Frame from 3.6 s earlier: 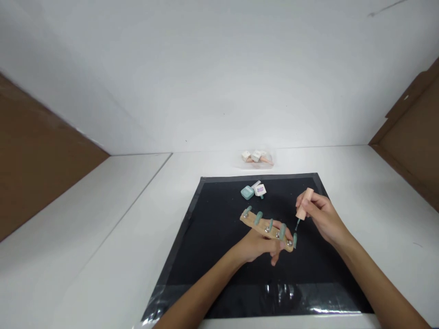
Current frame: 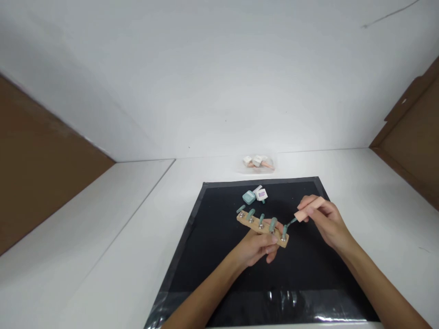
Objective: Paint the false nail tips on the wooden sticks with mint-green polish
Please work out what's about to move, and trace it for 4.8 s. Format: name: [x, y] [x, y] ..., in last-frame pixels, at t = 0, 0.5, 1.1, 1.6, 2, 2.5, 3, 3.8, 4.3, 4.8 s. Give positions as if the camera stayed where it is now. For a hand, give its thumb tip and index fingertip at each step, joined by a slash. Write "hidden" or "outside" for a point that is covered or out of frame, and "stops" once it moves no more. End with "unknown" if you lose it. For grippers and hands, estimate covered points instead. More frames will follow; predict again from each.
wooden stand with false nail tips: [262, 228] [263, 226] [259, 225] [257, 220] [258, 221] [257, 221] [257, 220] [260, 225] stops
polish brush with peach handle: [309, 209] [307, 216] [303, 214] [296, 219] [295, 218] [296, 219] [296, 220] [307, 217] stops
left hand: [279, 241]/[282, 233] [280, 237]/[282, 231] [273, 232]/[275, 225] [271, 228]/[272, 220] [271, 227]/[272, 220] [271, 227]/[273, 220] [271, 227]/[274, 222] [273, 234]/[278, 227] [278, 236]/[282, 228] [277, 237]/[280, 231]
right hand: [307, 208]/[303, 216] [306, 217]/[303, 226] [302, 218]/[296, 212] [293, 221]/[291, 217] [292, 221]/[291, 217] [292, 222]/[290, 219] [292, 223]/[291, 219] [303, 215]/[297, 216] [298, 216]/[295, 221] [296, 212]/[295, 217]

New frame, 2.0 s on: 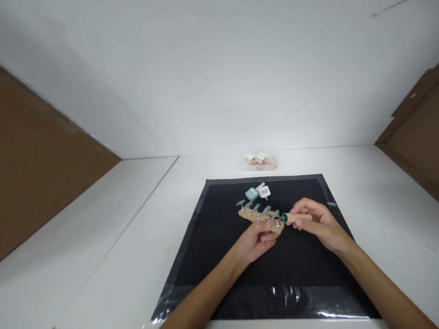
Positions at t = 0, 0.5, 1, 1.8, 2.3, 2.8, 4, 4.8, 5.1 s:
wooden stand with false nail tips: [259, 219] [259, 219] [258, 219] [262, 223] [264, 224] [263, 225] stops
polish brush with peach handle: [297, 218] [297, 218] [297, 219] [309, 217] stops
left hand: [272, 226]/[274, 218] [272, 226]/[274, 218] [272, 226]/[275, 220] [275, 233]/[279, 226] [279, 235]/[283, 227] [278, 236]/[281, 229] [277, 235]/[281, 227] [280, 238]/[282, 228] [283, 240]/[285, 231]
right hand: [294, 221]/[292, 217] [293, 221]/[292, 218] [293, 222]/[293, 219] [305, 214]/[298, 216] [300, 215]/[296, 220] [298, 211]/[297, 216] [306, 223]/[299, 219] [302, 221]/[298, 221] [302, 218]/[298, 220]

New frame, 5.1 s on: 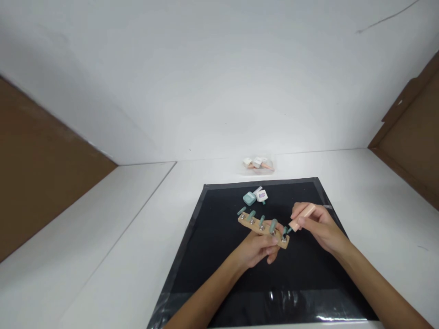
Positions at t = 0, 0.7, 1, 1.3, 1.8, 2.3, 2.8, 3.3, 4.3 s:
polish brush with peach handle: [302, 218] [300, 216] [300, 216] [307, 210] [305, 213] [304, 216] [308, 218] [305, 212] [304, 213]
right hand: [297, 218]/[294, 221] [295, 213]/[297, 224] [296, 211]/[297, 223] [305, 204]/[299, 214] [299, 208]/[297, 216] [301, 215]/[298, 222] [307, 215]/[300, 221] [300, 207]/[299, 216] [297, 209]/[302, 223]

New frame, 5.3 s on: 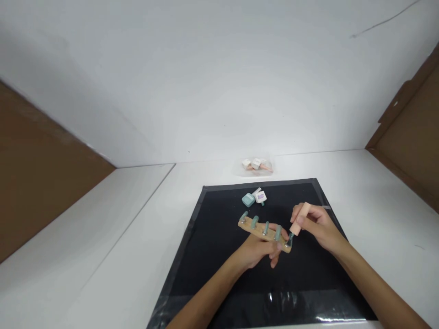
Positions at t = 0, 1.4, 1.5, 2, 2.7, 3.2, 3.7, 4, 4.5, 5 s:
polish brush with peach handle: [300, 219] [300, 214] [302, 213] [299, 222] [306, 211] [298, 217] stops
left hand: [286, 247]/[286, 241] [282, 250]/[285, 242] [282, 251]/[285, 242] [284, 249]/[286, 241] [279, 239]/[280, 232] [277, 238]/[278, 232] [273, 244]/[278, 236] stops
right hand: [294, 217]/[297, 227] [292, 211]/[301, 226] [295, 211]/[300, 224] [291, 218]/[300, 234] [305, 208]/[295, 211] [295, 217]/[290, 218] [297, 212]/[290, 215] [303, 211]/[293, 217] [302, 212]/[292, 217] [298, 214]/[290, 219]

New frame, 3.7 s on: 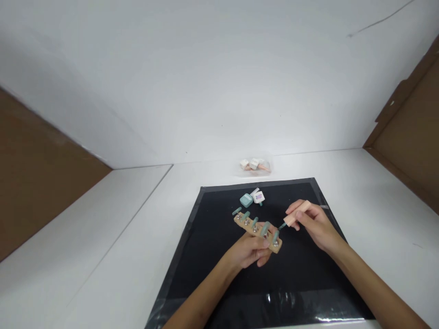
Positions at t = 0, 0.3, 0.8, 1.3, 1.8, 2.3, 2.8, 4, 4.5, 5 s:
polish brush with peach handle: [296, 214] [299, 214] [298, 215] [296, 216] [296, 214] [294, 215] [294, 217] [291, 220] stops
left hand: [269, 244]/[275, 236] [269, 244]/[274, 237] [269, 244]/[273, 238] [270, 245]/[275, 238] [270, 246]/[275, 239] [269, 247]/[276, 238] [269, 248]/[275, 239] [266, 253]/[275, 243] stops
right hand: [294, 211]/[287, 215] [299, 210]/[289, 216] [298, 211]/[289, 217] [294, 213]/[287, 219] [293, 210]/[287, 216] [292, 209]/[285, 218] [291, 212]/[285, 219] [293, 219]/[284, 221] [293, 221]/[286, 221] [293, 223]/[286, 222]

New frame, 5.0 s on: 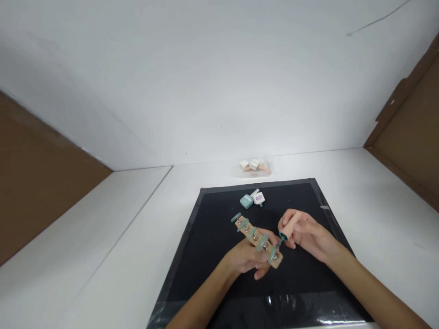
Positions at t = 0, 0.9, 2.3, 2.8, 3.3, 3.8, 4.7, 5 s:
polish brush with peach handle: [290, 226] [289, 224] [287, 223] [291, 227] [297, 225] stops
left hand: [265, 260]/[276, 249] [266, 259]/[274, 251] [269, 261]/[279, 252] [271, 255]/[278, 244] [270, 254]/[277, 246] [269, 253]/[277, 245] [272, 251]/[277, 248] [273, 251]/[277, 248]
right hand: [292, 226]/[285, 226] [289, 217]/[292, 228] [284, 213]/[288, 232] [291, 222]/[284, 225] [299, 228]/[292, 228] [299, 228]/[294, 227] [302, 230]/[296, 229] [302, 230]/[296, 230]

